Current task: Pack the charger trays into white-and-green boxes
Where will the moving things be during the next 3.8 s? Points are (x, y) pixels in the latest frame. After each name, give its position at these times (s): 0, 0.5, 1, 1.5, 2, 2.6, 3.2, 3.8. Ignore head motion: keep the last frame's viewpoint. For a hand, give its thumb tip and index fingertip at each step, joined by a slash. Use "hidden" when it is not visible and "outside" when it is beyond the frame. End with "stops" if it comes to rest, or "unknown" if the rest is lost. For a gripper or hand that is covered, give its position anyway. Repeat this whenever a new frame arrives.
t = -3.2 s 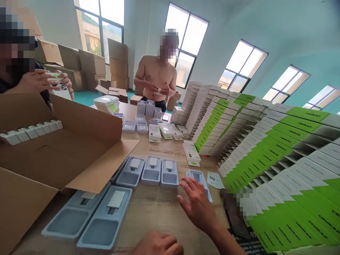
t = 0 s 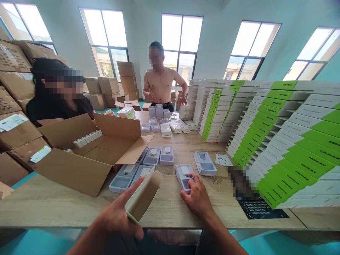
white-and-green box: (143, 196) (156, 214) (175, 219) (185, 210) (180, 209) stops
plastic charger tray: (185, 177) (194, 231) (173, 207) (184, 198) (180, 205) hidden hidden hidden
left hand: (145, 235)/(154, 179) (143, 245)/(164, 188) (168, 241)/(181, 212) (167, 208)/(175, 194) (167, 213)/(174, 208) (173, 209)/(176, 203) (171, 213)/(177, 204) (169, 217)/(169, 198)
right hand: (185, 188)/(187, 188) outside (186, 222)/(192, 184) (195, 214)/(195, 200) (195, 214)/(191, 211) (190, 212)/(189, 208) (194, 217)/(187, 206) (196, 216)/(189, 208)

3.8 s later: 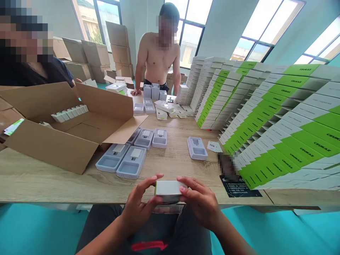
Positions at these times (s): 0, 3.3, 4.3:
plastic charger tray: (144, 138) (144, 138) (156, 139)
plastic charger tray: (133, 135) (133, 135) (138, 142)
plastic charger tray: (132, 161) (132, 161) (122, 141)
plastic charger tray: (113, 157) (113, 157) (98, 138)
right hand: (184, 197)/(179, 190) (177, 159)/(176, 160) (142, 157)/(138, 148)

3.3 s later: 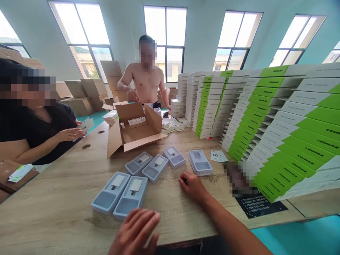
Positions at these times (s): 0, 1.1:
plastic charger tray: (139, 163) (134, 171)
plastic charger tray: (131, 196) (120, 173)
plastic charger tray: (111, 191) (93, 176)
right hand: (180, 180)/(179, 182) (142, 186)/(137, 177)

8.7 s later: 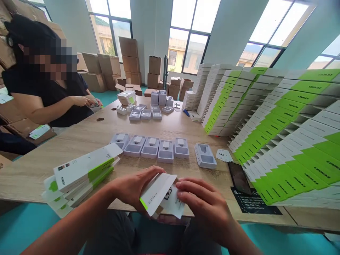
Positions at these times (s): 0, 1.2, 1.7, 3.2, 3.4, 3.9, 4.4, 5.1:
plastic charger tray: (181, 147) (185, 173) (185, 200) (178, 174) (176, 195) (171, 193) (169, 191) hidden
white-and-green box: (157, 193) (141, 178) (151, 182) (175, 189) (175, 198) (170, 198) (168, 197) (167, 200)
left hand: (147, 224)/(166, 174) (141, 199)/(149, 164) (144, 208)/(164, 165) (166, 198)/(170, 181) (163, 203)/(165, 190) (150, 202)/(153, 188) (148, 200)/(160, 192) (160, 204)/(162, 200)
right hand: (186, 201)/(176, 198) (184, 184)/(188, 183) (201, 227)/(195, 211) (182, 198)/(198, 171) (183, 211)/(187, 194) (183, 209)/(182, 194) (183, 201)/(177, 193) (175, 207)/(174, 204)

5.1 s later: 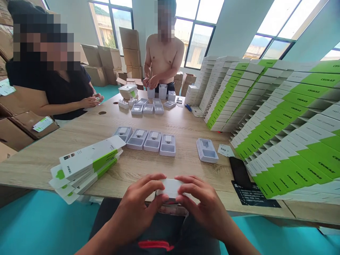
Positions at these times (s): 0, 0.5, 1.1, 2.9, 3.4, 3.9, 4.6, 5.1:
white-and-green box: (170, 191) (170, 192) (171, 191) (206, 99) (244, 57) hidden hidden hidden
white-and-green box: (91, 156) (91, 156) (91, 156) (91, 156) (91, 156) (91, 156) (102, 148) (157, 190)
left hand: (163, 194)/(165, 191) (159, 188)/(169, 183) (158, 195)/(165, 187) unknown
right hand: (178, 197)/(177, 194) (180, 196)/(178, 192) (183, 197)/(178, 190) (211, 119)/(220, 102) (244, 55)/(252, 53) (178, 156)/(175, 156) (176, 171)/(174, 173) (161, 191)/(161, 179)

